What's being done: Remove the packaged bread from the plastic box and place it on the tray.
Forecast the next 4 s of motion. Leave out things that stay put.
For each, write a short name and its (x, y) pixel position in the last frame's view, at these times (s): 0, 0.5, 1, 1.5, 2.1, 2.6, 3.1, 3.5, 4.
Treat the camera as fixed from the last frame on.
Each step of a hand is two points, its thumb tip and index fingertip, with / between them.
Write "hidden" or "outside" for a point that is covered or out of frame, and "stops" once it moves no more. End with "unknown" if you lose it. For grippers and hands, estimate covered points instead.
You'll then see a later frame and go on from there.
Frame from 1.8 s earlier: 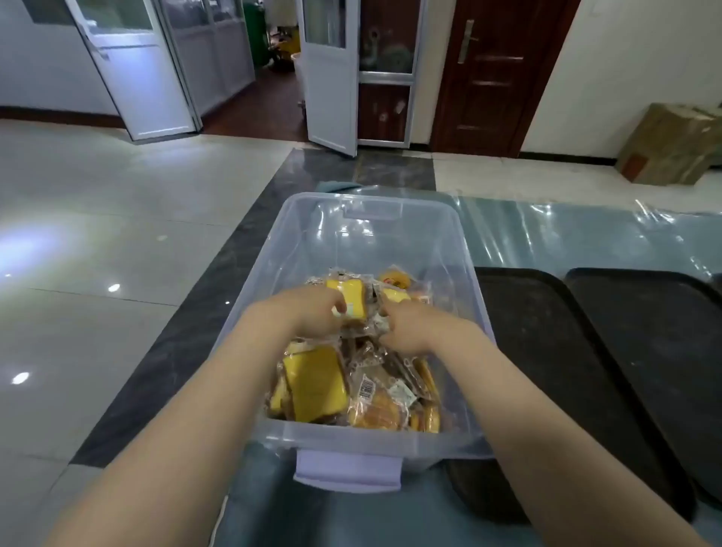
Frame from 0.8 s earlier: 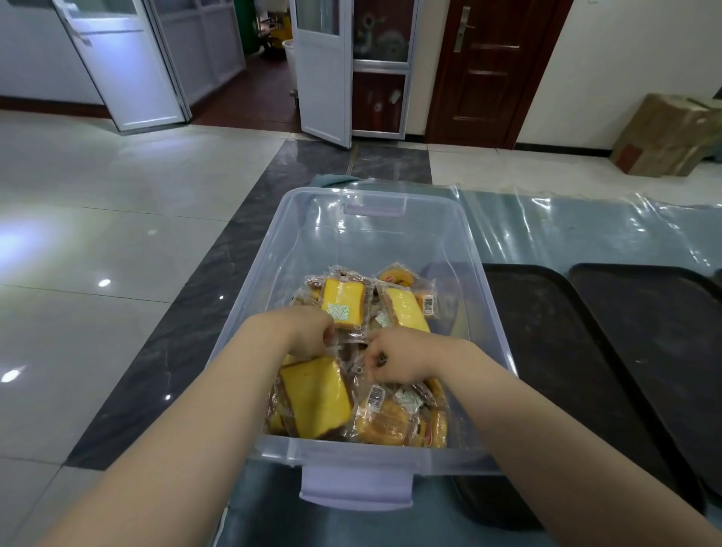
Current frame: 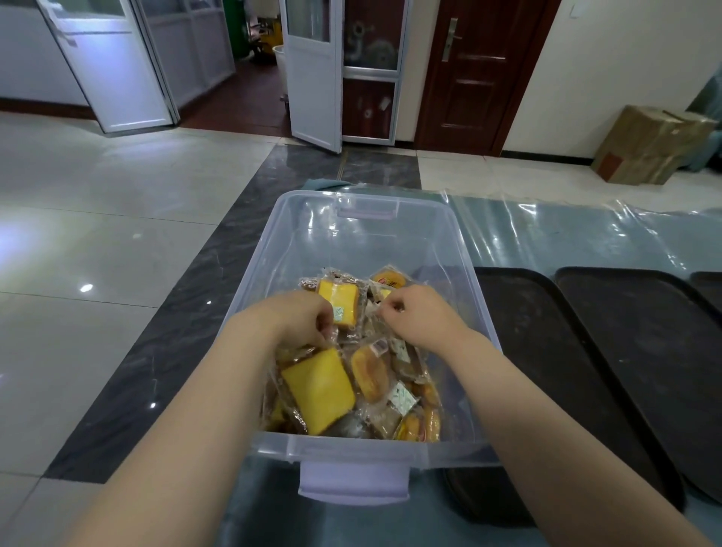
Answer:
pair of wrapped yellow bread slices: (318, 389) (334, 366) (348, 344) (469, 298) (646, 317) (590, 381) (528, 438) (483, 445) (479, 457)
small wrapped golden bun: (370, 371) (383, 394) (385, 363) (505, 271) (653, 309) (630, 368) (593, 415) (578, 425) (569, 423)
wrapped brown bread slice: (406, 359) (415, 360) (425, 361) (534, 301) (682, 343) (671, 416) (634, 464) (610, 486) (596, 481)
left hand: (328, 341)/(329, 335) (339, 311)/(347, 313) (337, 297)/(344, 297) (437, 235)/(450, 230) (610, 262)/(639, 254) (555, 359)/(557, 335) (504, 442)/(492, 419) (466, 473)/(454, 460) (472, 497)/(459, 494)
right hand: (385, 305)/(396, 322) (393, 351)/(383, 356) (404, 318)/(401, 334) (545, 229)/(528, 229) (682, 271)/(678, 274) (672, 350)/(665, 346) (631, 401)/(623, 397) (623, 426)/(611, 422) (612, 425)/(601, 420)

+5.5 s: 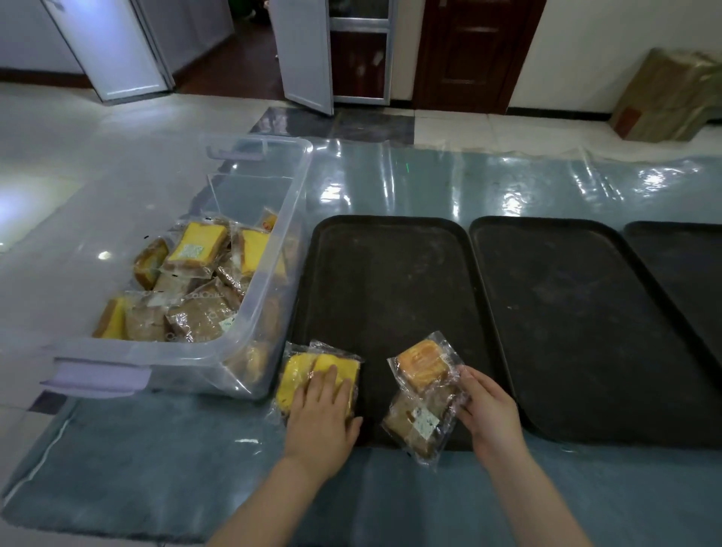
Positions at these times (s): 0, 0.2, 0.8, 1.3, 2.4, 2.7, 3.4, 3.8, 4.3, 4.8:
small wrapped golden bun: (423, 363) (438, 365) (524, 358) (605, 344) (629, 360) (626, 359) outside outside outside outside
wrapped brown bread slice: (421, 418) (431, 422) (534, 416) (605, 404) (531, 378) (525, 378) (520, 382) stops
left hand: (354, 431)/(339, 412) (373, 426)/(361, 400) (558, 440)/(513, 377) (638, 438)/(602, 387) (529, 383)/(509, 353) (531, 390)/(509, 346) outside outside outside outside
right hand: (460, 373)/(455, 368) (475, 381)/(470, 374) (575, 378)/(560, 373) (656, 375)/(635, 370) (670, 379)/(660, 379) (669, 377)/(657, 376) outside outside outside outside

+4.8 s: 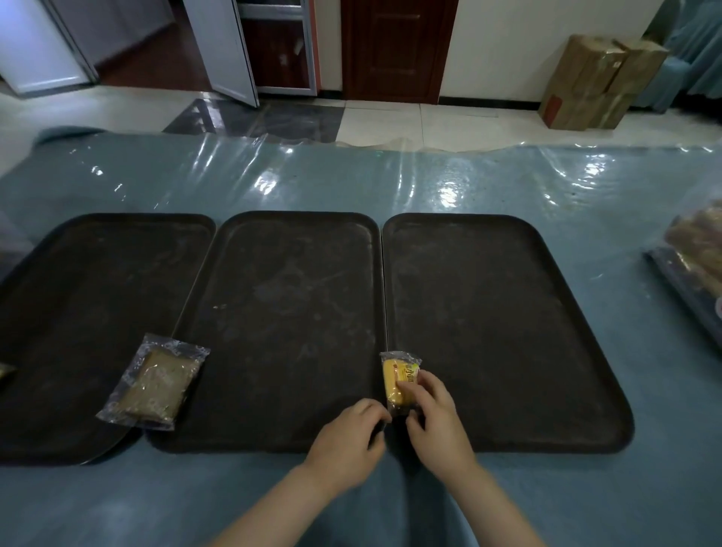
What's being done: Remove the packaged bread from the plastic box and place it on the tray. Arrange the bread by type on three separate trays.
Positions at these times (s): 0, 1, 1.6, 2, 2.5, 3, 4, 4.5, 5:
left hand: (385, 429)/(394, 412) (235, 416)/(247, 404) outside outside outside outside outside outside outside
right hand: (413, 416)/(399, 380) (309, 405)/(310, 374) (81, 421)/(97, 380) outside/(7, 313) outside outside outside outside outside

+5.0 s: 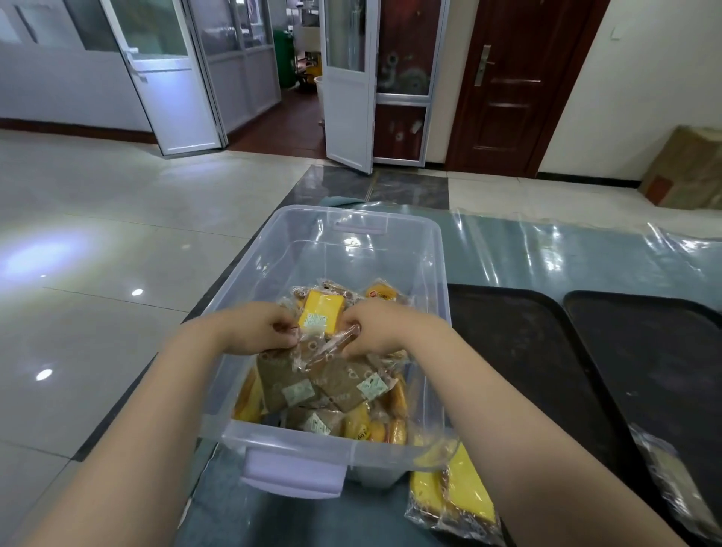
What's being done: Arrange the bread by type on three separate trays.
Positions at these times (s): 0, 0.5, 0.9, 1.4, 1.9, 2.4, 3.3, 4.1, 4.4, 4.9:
wrapped brown bread slice: (285, 378) (329, 334) (419, 297) (598, 357) (681, 429) (682, 470) (705, 489) (687, 471) stops
wrapped brown bread slice: (347, 378) (379, 335) (461, 317) (615, 386) outside outside (708, 494) (719, 487) stops
left hand: (296, 340)/(287, 345) (339, 299)/(349, 306) (416, 276)/(439, 281) (607, 351)/(643, 351) (708, 418)/(721, 408) outside (717, 505)/(698, 490) (648, 441)/(618, 406) (595, 353)/(566, 323) (368, 298)/(366, 280)
right hand: (340, 352)/(340, 330) (389, 316)/(389, 293) (494, 313)/(512, 290) (666, 399)/(680, 387) outside outside outside (720, 455)/(704, 420) (631, 377)/(621, 344) (478, 307)/(478, 270)

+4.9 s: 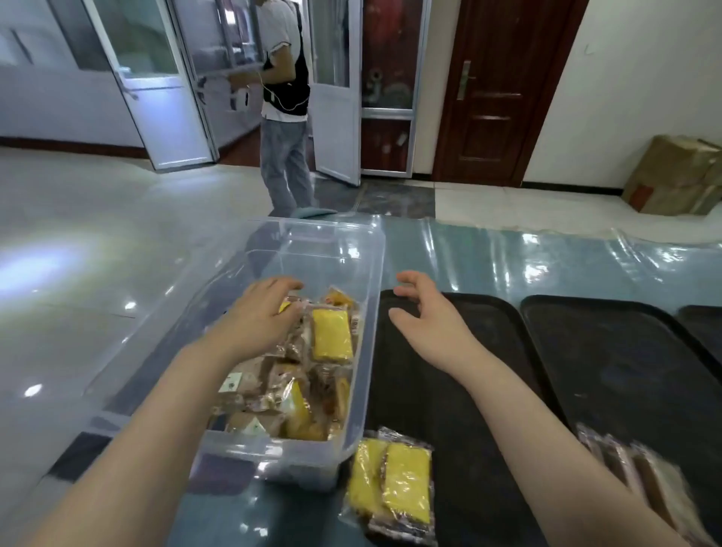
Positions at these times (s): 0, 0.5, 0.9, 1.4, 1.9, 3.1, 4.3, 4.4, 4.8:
wrapped yellow bread slice: hidden hidden hidden hidden hidden (228, 315) (309, 288) (339, 294) (419, 297)
wrapped yellow bread slice: (332, 335) (332, 335) (326, 348) (327, 352) (329, 356) (298, 317) (376, 298) (398, 308) (470, 372)
left hand: (296, 302)/(299, 285) (263, 332)/(269, 316) (255, 329)/(256, 311) (255, 330)/(249, 310) (242, 323)/(250, 316) (230, 287)/(246, 276) (290, 271)/(298, 239) (320, 272)/(323, 235) (414, 328)/(442, 308)
right hand: (393, 308)/(397, 274) (300, 333)/(304, 319) (313, 331)/(322, 312) (320, 324)/(314, 314) (323, 324)/(318, 328) (312, 280)/(310, 284) (424, 290)/(413, 295) (448, 299)/(435, 303) (516, 365)/(514, 374)

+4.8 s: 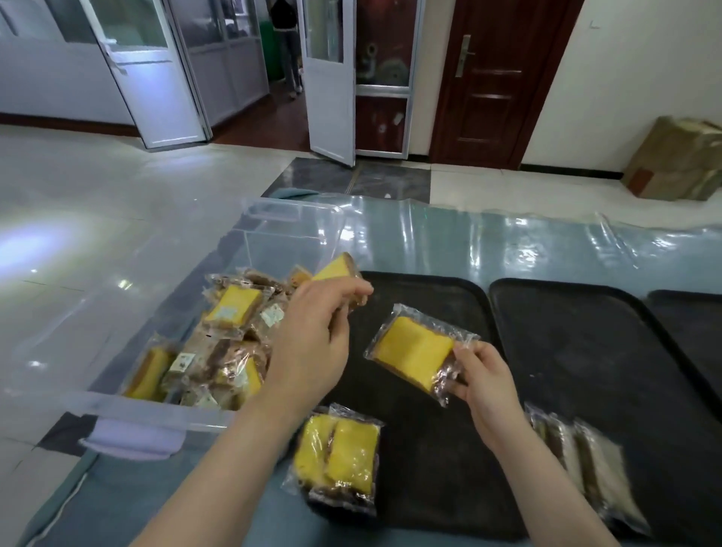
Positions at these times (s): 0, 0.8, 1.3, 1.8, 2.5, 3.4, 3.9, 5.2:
wrapped yellow bread slice: (336, 276) (368, 429) (372, 449) (377, 444) (371, 453) (370, 462) stops
wrapped yellow bread slice: (414, 352) (452, 425) (446, 432) (425, 420) (408, 445) (405, 455) (405, 455) hidden
left hand: (341, 307)/(366, 287) (389, 500)/(413, 487) (368, 523)/(402, 523) (372, 480)/(400, 485) (361, 466)/(369, 443) (399, 385)/(404, 357) (328, 297)/(335, 269) (187, 344)/(189, 347)
right hand: (456, 346)/(453, 354) (483, 418)/(490, 430) (470, 427)/(481, 437) (424, 461)/(430, 449) (390, 481)/(385, 447) (404, 369)/(401, 360) (365, 275)/(363, 278) (266, 324)/(278, 310)

